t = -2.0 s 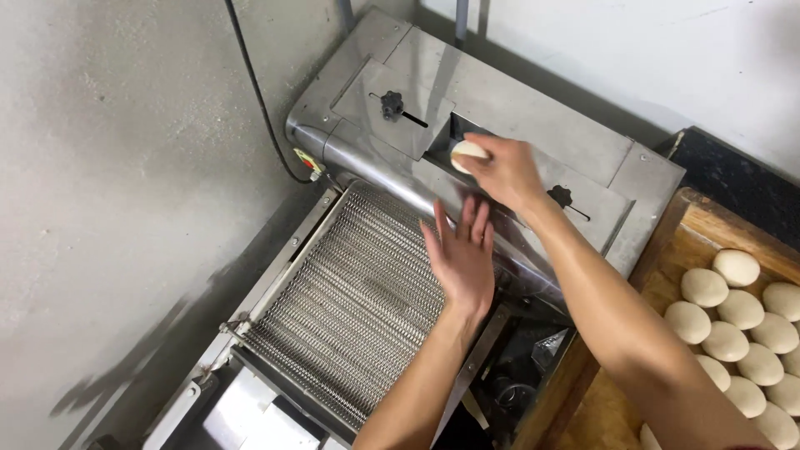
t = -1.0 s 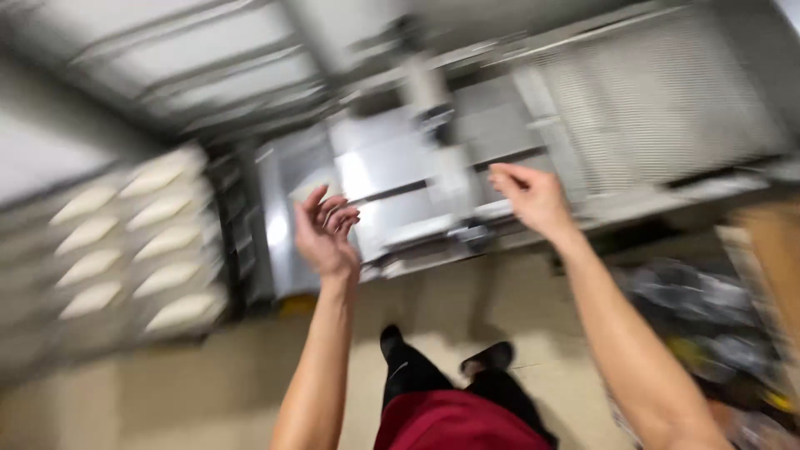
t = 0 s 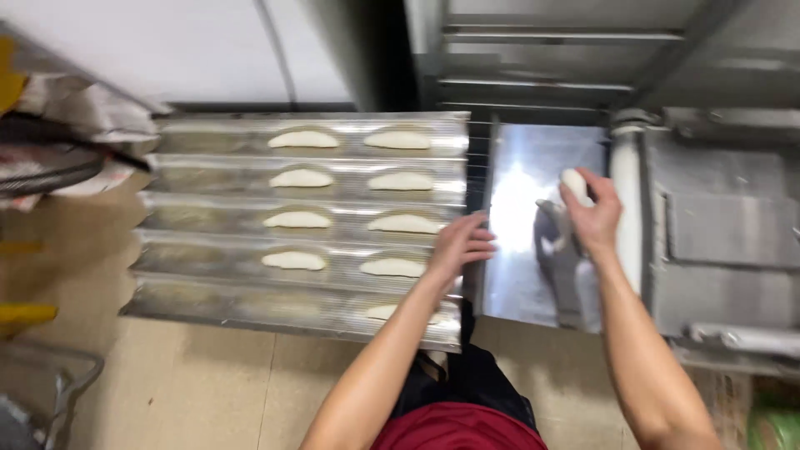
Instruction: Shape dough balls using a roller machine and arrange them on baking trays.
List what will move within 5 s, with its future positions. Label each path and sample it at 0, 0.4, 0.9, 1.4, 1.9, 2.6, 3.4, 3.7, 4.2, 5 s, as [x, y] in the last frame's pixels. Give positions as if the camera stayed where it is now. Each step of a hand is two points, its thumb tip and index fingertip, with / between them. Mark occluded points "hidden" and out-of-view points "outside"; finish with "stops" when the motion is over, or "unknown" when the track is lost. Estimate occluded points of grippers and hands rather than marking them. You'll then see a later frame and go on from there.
white dough roll: [574, 185] [342, 174] [196, 139] stops
white dough roll: hidden [554, 217] [554, 217] [554, 217] [561, 222] [267, 195] [189, 177] stops
left hand: [475, 212]/[485, 215] [302, 159]/[314, 163] [164, 125]/[166, 132] [251, 136]/[255, 135] [447, 207]/[453, 204] [244, 181]/[260, 185] [220, 162]/[221, 160] [387, 192]/[393, 186] [472, 228]/[476, 224] [506, 238]/[510, 235]
right hand: [561, 187]/[580, 168] [324, 175]/[323, 158] [189, 138]/[190, 129] [467, 176]/[473, 171] [550, 222]/[575, 216] [253, 200]/[255, 181] [500, 195]/[504, 191] [622, 244]/[620, 247] [621, 224]/[631, 239] [621, 226]/[617, 230]

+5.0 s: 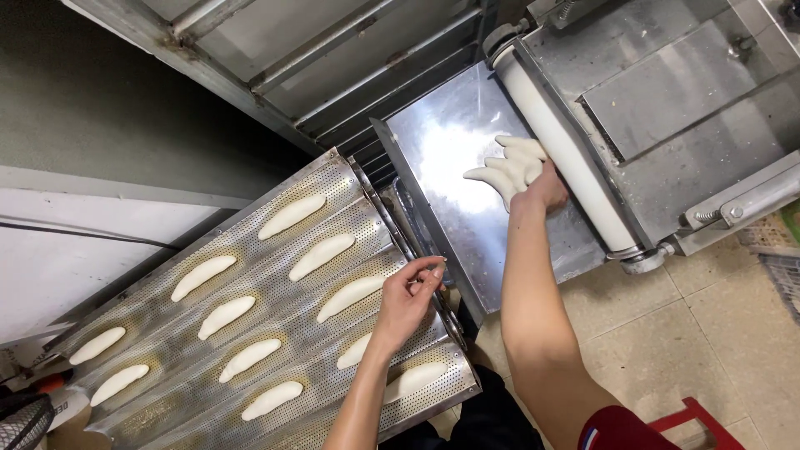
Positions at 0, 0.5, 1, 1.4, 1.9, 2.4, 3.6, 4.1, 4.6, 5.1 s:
white dough piece: [524, 146] [532, 145] [544, 152] [499, 203] [328, 323] [165, 431] [126, 428] stops
white dough roll: [522, 160] [522, 160] [522, 160] [522, 160] [522, 160] hidden [533, 166] [425, 259] [217, 437] outside
left hand: [440, 272]/[444, 261] [515, 150]/[510, 142] [538, 164]/[530, 150] [505, 207]/[508, 178] [272, 308]/[322, 325] [122, 447]/[140, 427] [315, 344]/[320, 326] [359, 265]/[390, 264] [187, 449]/[203, 427] outside
right hand: [554, 156]/[553, 159] [560, 181]/[557, 176] [555, 195]/[558, 187] [519, 222]/[530, 182] [337, 308]/[344, 325] outside/[148, 431] [532, 170]/[552, 176] [430, 282]/[424, 246] outside/[201, 438] outside

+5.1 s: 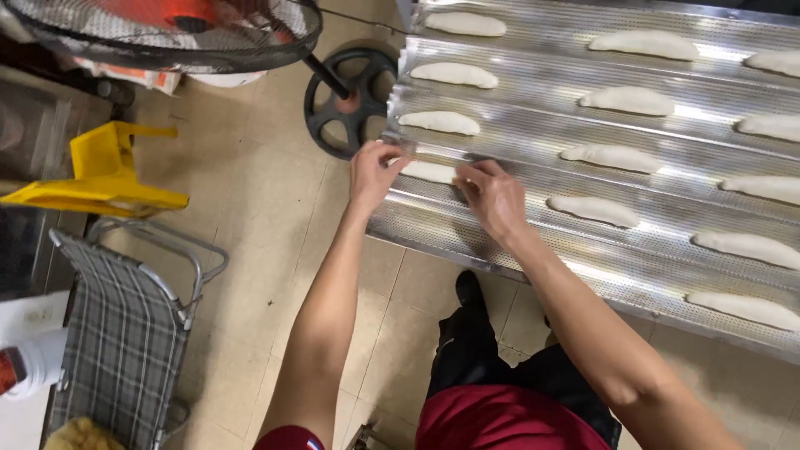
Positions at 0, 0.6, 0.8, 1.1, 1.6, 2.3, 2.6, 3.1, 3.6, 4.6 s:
white dough roll: outside outside outside outside [789, 236] [424, 218] stops
white dough roll: outside outside outside outside outside outside outside outside outside [583, 281]
left hand: [408, 160]/[402, 155] [606, 160]/[609, 146] [788, 188]/[796, 176] outside [767, 216]/[762, 211] [406, 210]/[399, 205] [415, 195]/[411, 191] [756, 207]/[757, 190] outside [518, 263]/[511, 256]
right hand: [460, 180]/[459, 172] outside outside outside outside [458, 237]/[457, 225] [569, 224]/[568, 209] outside outside [628, 299]/[623, 276]

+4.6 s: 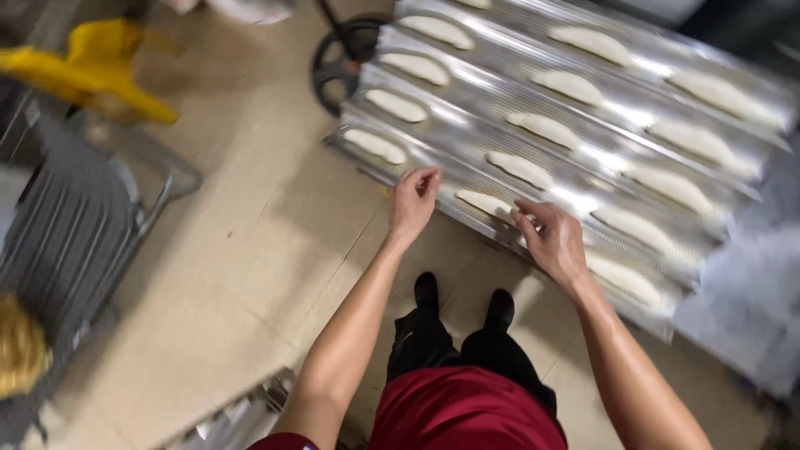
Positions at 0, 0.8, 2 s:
left hand: [439, 177]/[436, 175] outside outside
right hand: [514, 217]/[516, 202] outside [419, 319]/[432, 303]

